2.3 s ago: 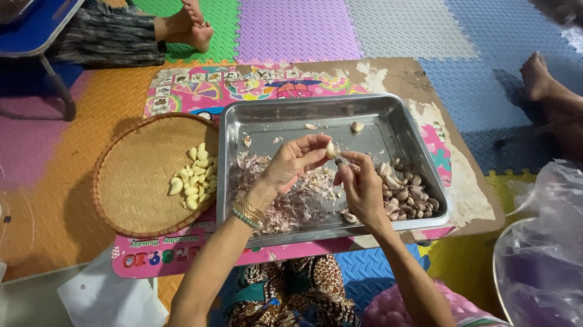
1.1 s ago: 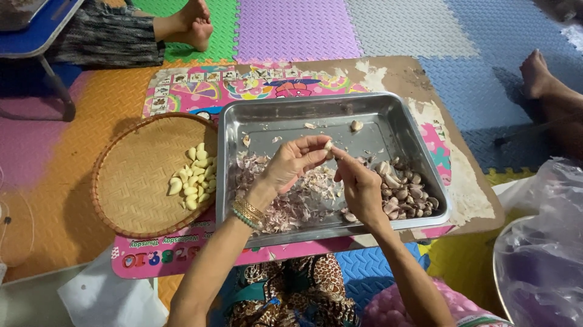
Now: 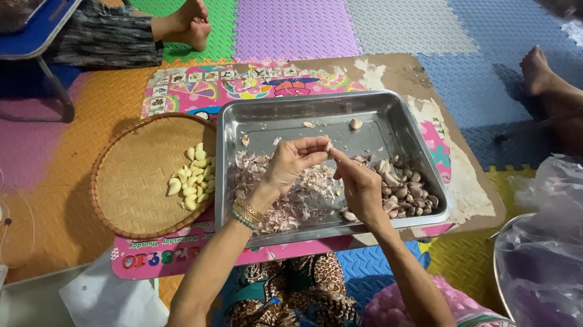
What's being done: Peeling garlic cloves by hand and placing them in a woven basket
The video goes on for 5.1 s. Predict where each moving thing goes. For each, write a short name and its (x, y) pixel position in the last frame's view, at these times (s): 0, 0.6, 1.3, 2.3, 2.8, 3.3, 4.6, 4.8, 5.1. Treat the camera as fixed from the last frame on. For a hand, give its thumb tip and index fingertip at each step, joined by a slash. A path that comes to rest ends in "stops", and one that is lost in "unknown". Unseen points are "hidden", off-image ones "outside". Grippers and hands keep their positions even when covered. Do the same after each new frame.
small dark paring knife: (337, 162) (339, 160) (346, 151) (340, 156) (338, 157) (339, 156) (345, 150) (344, 153) (344, 155)
left hand: (327, 155)/(327, 138) (328, 156)/(327, 140) (325, 159)/(328, 145) (322, 151)/(326, 137) (324, 153)/(325, 139) (326, 153)/(326, 140) (317, 144)/(323, 132) (323, 151)/(326, 128) (327, 155)/(325, 134)
right hand: (342, 166)/(329, 149) (345, 161)/(334, 145) (350, 157)/(343, 141) (347, 159)/(338, 146) (346, 160)/(338, 146) (347, 159)/(338, 148) (355, 155)/(346, 142) (352, 155)/(346, 147) (350, 159)/(346, 153)

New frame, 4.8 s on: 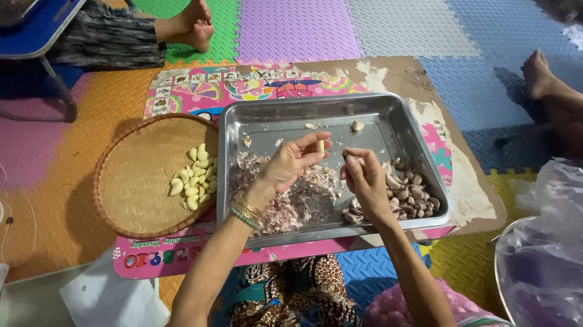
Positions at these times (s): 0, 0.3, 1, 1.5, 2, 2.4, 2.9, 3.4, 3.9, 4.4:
pale yellow garlic clove: (321, 146) (325, 149) (324, 145) (323, 145) (335, 161) (308, 147) (169, 173) (173, 177) (177, 182) (177, 182)
purple-skinned garlic clove: hidden hidden hidden hidden hidden hidden hidden hidden (357, 155) (340, 154)
small dark paring knife: (345, 155) (345, 158) (385, 146) (377, 152) (369, 166) (385, 163) (396, 151) (381, 153) (366, 154) (359, 150)
left hand: (325, 153)/(328, 131) (328, 158)/(327, 136) (325, 147)/(328, 139) (321, 146)/(328, 136) (338, 170)/(337, 156) (309, 155)/(310, 138) (168, 178)/(165, 164) (214, 170)/(209, 165) (318, 149)/(320, 139) (337, 163)/(337, 148)
right hand: (353, 158)/(347, 149) (351, 162)/(347, 156) (394, 148)/(387, 139) (371, 159)/(366, 149) (355, 170)/(361, 170) (371, 162)/(369, 171) (391, 156)/(395, 160) (365, 172)/(371, 166) (354, 160)/(358, 149) (344, 153)/(340, 152)

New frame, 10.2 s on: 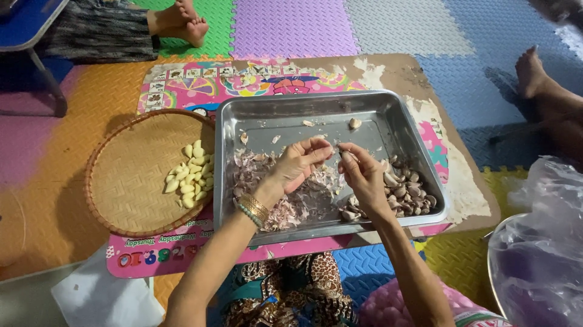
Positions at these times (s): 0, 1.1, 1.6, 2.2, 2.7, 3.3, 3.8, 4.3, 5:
right hand: (347, 156)/(341, 145) (342, 163)/(340, 154) (341, 163)/(333, 147) (348, 163)/(339, 147) (347, 162)/(339, 151) (358, 155)/(351, 144) (342, 165)/(340, 152) (343, 167)/(333, 149) (347, 168)/(335, 152)

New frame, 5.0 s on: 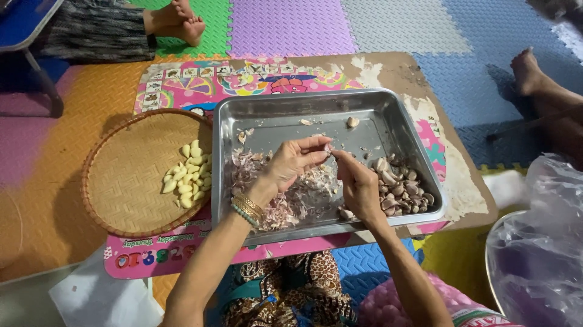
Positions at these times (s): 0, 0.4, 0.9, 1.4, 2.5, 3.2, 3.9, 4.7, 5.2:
small dark paring knife: (335, 159) (347, 155) (338, 160) (334, 160) (335, 159) (339, 159) (334, 158) (335, 159) (345, 154)
right hand: (344, 167)/(333, 151) (357, 165)/(345, 144) (341, 163)/(344, 155) (340, 166)/(328, 148) (343, 166)/(330, 149) (343, 163)/(342, 152) (340, 164)/(329, 148) (342, 163)/(331, 148) (352, 160)/(342, 143)

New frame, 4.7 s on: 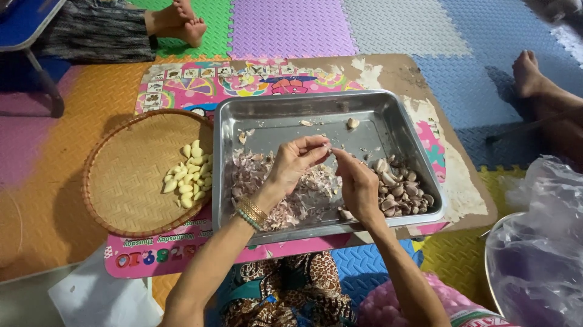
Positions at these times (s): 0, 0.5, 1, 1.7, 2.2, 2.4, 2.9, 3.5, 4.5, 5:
right hand: (343, 164)/(332, 149) (353, 161)/(344, 144) (343, 163)/(344, 152) (343, 164)/(332, 147) (350, 165)/(342, 144) (344, 164)/(341, 151) (342, 165)/(333, 148) (346, 163)/(336, 147) (347, 162)/(346, 152) (337, 166)/(328, 151)

